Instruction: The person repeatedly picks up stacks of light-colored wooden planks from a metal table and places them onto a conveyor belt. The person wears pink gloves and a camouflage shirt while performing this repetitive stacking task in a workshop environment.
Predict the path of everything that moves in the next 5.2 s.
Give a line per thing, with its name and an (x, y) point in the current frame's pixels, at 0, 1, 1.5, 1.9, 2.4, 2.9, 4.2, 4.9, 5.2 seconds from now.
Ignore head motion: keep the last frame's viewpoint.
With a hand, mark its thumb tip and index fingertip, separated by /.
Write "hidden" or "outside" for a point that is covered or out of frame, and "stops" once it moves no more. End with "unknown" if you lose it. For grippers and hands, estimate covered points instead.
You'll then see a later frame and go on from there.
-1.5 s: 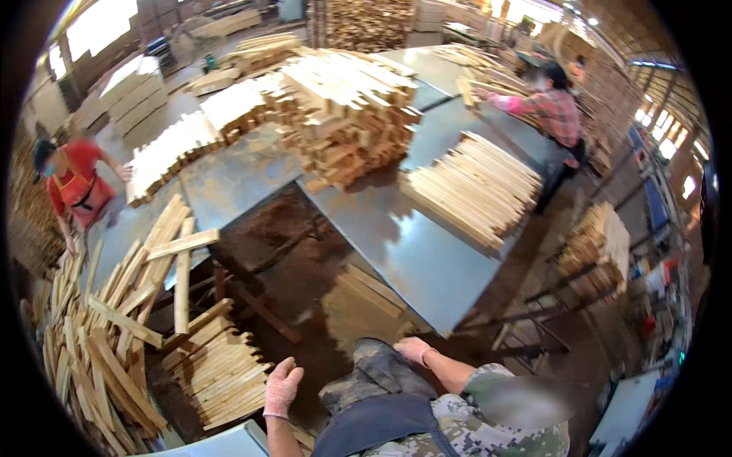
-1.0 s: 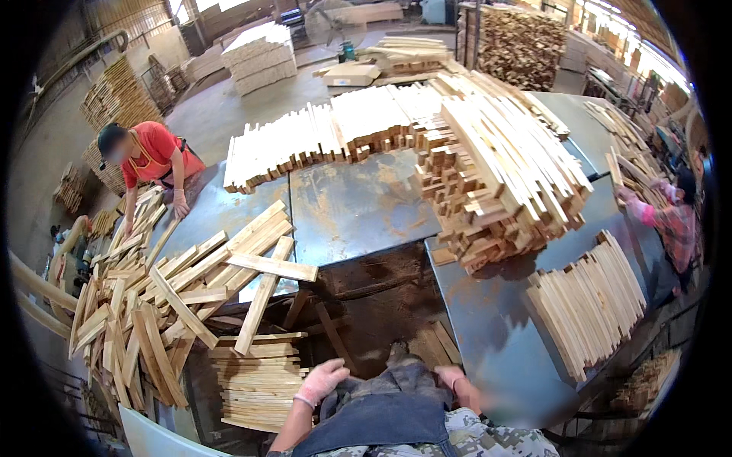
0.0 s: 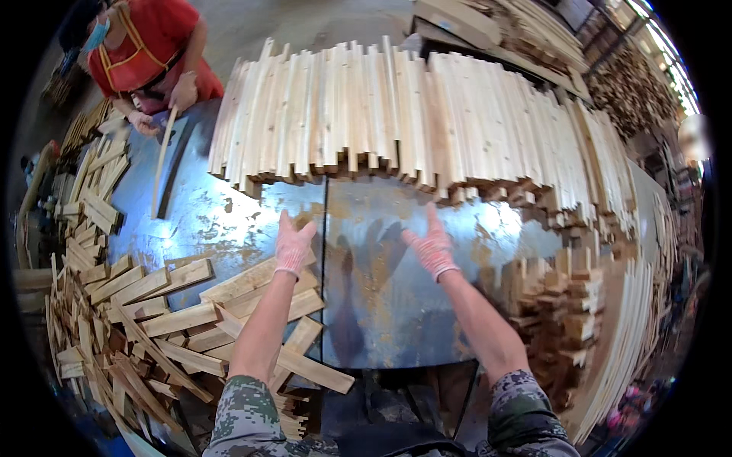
wide bundle of pale wooden planks: (347, 112) (354, 111) (355, 127) (348, 128) (344, 138) (352, 237) (335, 261) (296, 443) outside
left hand: (314, 224)/(286, 212) (285, 183)/(268, 185) (280, 238)/(261, 236) (280, 233)/(256, 221) (280, 211)/(264, 197) (283, 347)/(265, 321) (277, 291)/(275, 270) outside/(251, 449) outside
right hand: (406, 233)/(431, 205) (417, 193)/(436, 173) (411, 264)/(437, 237) (415, 221)/(437, 198) (416, 221)/(429, 204) (417, 338)/(424, 316) (442, 264)/(435, 249) (403, 367)/(379, 335) (333, 448)/(303, 417)

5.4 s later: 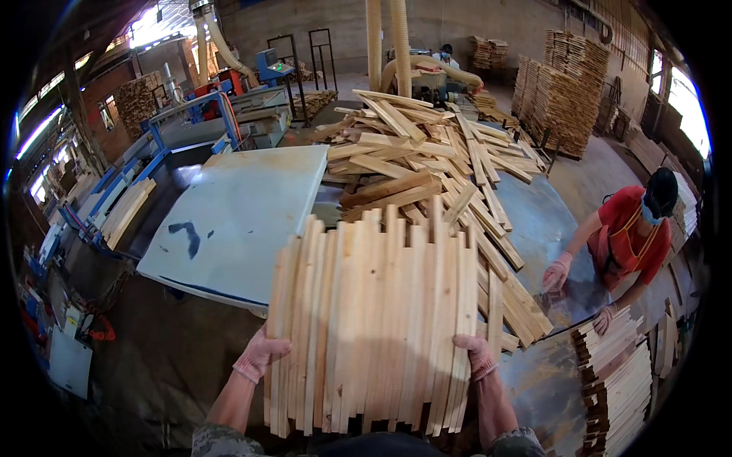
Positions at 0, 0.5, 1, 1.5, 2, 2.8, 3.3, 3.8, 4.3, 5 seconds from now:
wide bundle of pale wooden planks: (372, 324) (290, 314) (292, 281) (286, 254) (218, 246) (210, 233) (205, 232) (189, 242) (192, 240) (195, 236)
left hand: (289, 344)/(293, 322) (196, 308)/(205, 299) (202, 251)/(209, 251) (203, 219)/(199, 214) (157, 216)/(149, 212) (142, 213)/(138, 209) (143, 224)/(139, 219) (141, 227)/(136, 221) (142, 228)/(137, 220) (110, 226)/(103, 219)
right hand: (458, 341)/(451, 325) (320, 297)/(322, 292) (303, 259)/(305, 258) (283, 231)/(284, 233) (188, 217)/(193, 216) (176, 217)/(180, 221) (175, 213)/(178, 219) (171, 208)/(179, 216) (180, 215)/(195, 218) (174, 209)/(180, 214)

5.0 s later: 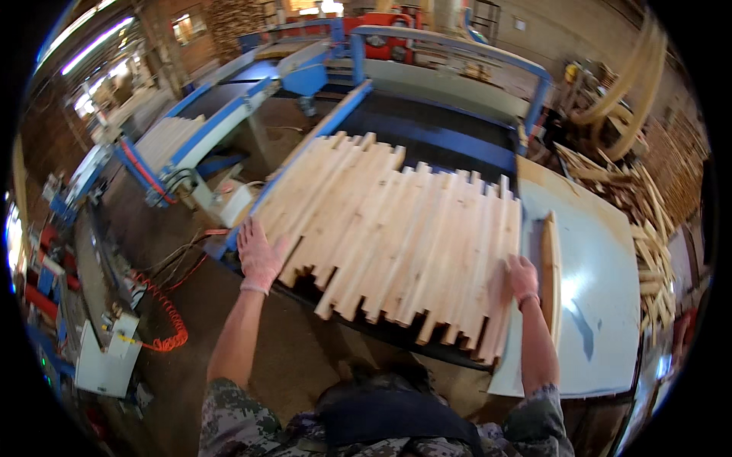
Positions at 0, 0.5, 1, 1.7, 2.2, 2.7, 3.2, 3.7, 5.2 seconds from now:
wide bundle of pale wooden planks: (417, 249) (429, 250) (447, 133) stops
left hand: (283, 239)/(254, 216) (240, 214)/(220, 191) (304, 339)/(311, 346) (309, 369)/(306, 368) (320, 375)/(321, 372) (318, 378)/(320, 376) (325, 372)/(330, 367) (329, 372)/(331, 368) (328, 377)/(329, 379)
right hand: (512, 257)/(511, 263) (529, 294)/(538, 288) (527, 292)/(534, 290) (527, 292)/(535, 290) (527, 291)/(534, 289) (530, 291)/(534, 287) (533, 289)/(539, 285) stops

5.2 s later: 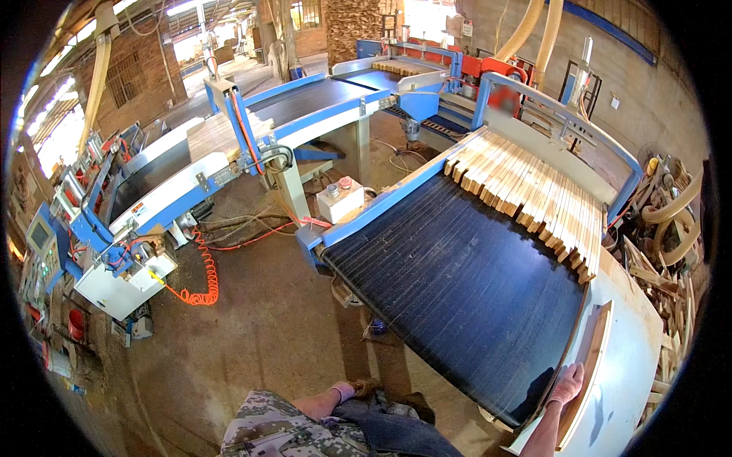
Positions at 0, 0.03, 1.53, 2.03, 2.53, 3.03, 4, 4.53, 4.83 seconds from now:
left hand: (354, 392)/(352, 394) (353, 392)/(352, 394) (353, 389)/(360, 385) (355, 390)/(362, 387) (355, 390)/(362, 388) (362, 388)/(360, 386) (379, 373)/(376, 384) (456, 414)/(452, 423) (449, 419)/(447, 429)
right hand: (575, 366)/(580, 364) (575, 365)/(579, 364) (573, 366)/(578, 365) (573, 366)/(579, 364) (573, 367)/(579, 365) (573, 366)/(578, 364) (576, 377)/(597, 372) (558, 422)/(564, 427) (560, 423)/(564, 428)

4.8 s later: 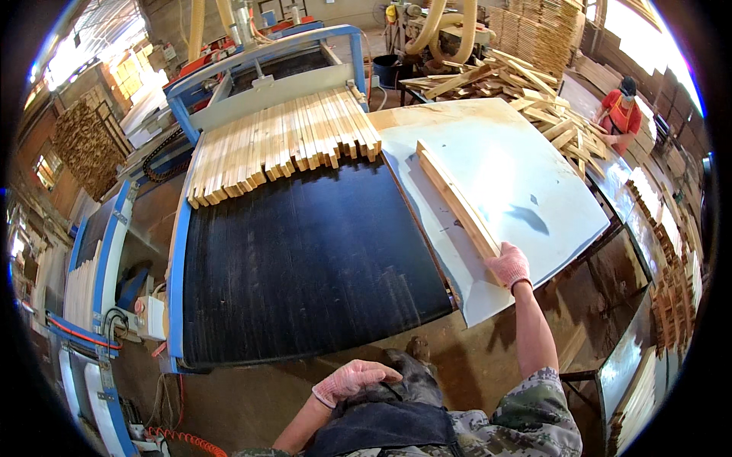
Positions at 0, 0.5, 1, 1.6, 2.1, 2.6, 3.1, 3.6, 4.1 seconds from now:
narrow bunch of a few wooden planks: (461, 209) (366, 206) (196, 298) (179, 286) (190, 254) (252, 275) stops
left hand: (383, 373)/(398, 376) (382, 328)/(369, 306) (262, 322)/(257, 316) (192, 307)/(180, 302) (188, 293)/(182, 286) (381, 349)/(385, 344) (447, 366)/(444, 367) (533, 302)/(533, 301) (575, 343)/(574, 342)
right hand: (490, 259)/(501, 255) (427, 293)/(435, 278) (325, 370)/(311, 341) (431, 373)/(437, 362) (459, 397)/(457, 391) (463, 414)/(459, 411) (500, 415)/(497, 416) (515, 419)/(513, 419) (565, 422)/(558, 427)

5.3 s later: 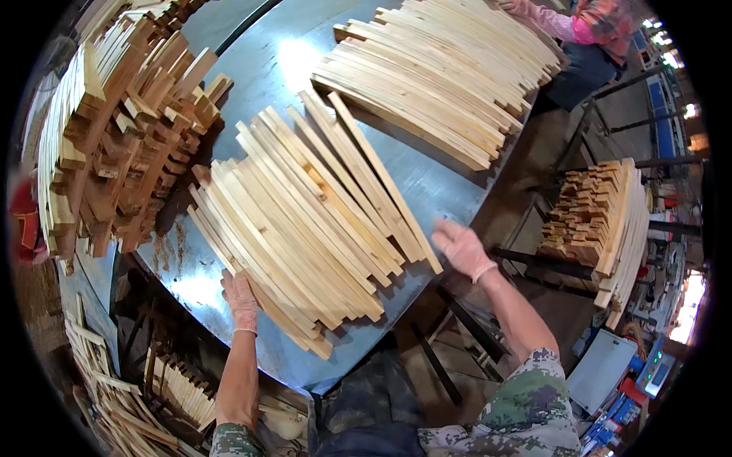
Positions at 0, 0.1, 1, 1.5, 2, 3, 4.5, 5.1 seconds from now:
bundle of pale wooden planks with orange knots: (309, 223) (304, 225) (311, 281) (277, 371) outside outside outside hidden
left hand: (237, 278)/(229, 272) (237, 279)/(229, 272) (262, 329)/(263, 314) (256, 432)/(251, 416) outside outside outside outside
right hand: (434, 237)/(435, 224) (429, 217)/(432, 202) (360, 251)/(357, 233) (311, 361)/(301, 338) outside outside outside (387, 414)/(393, 416)

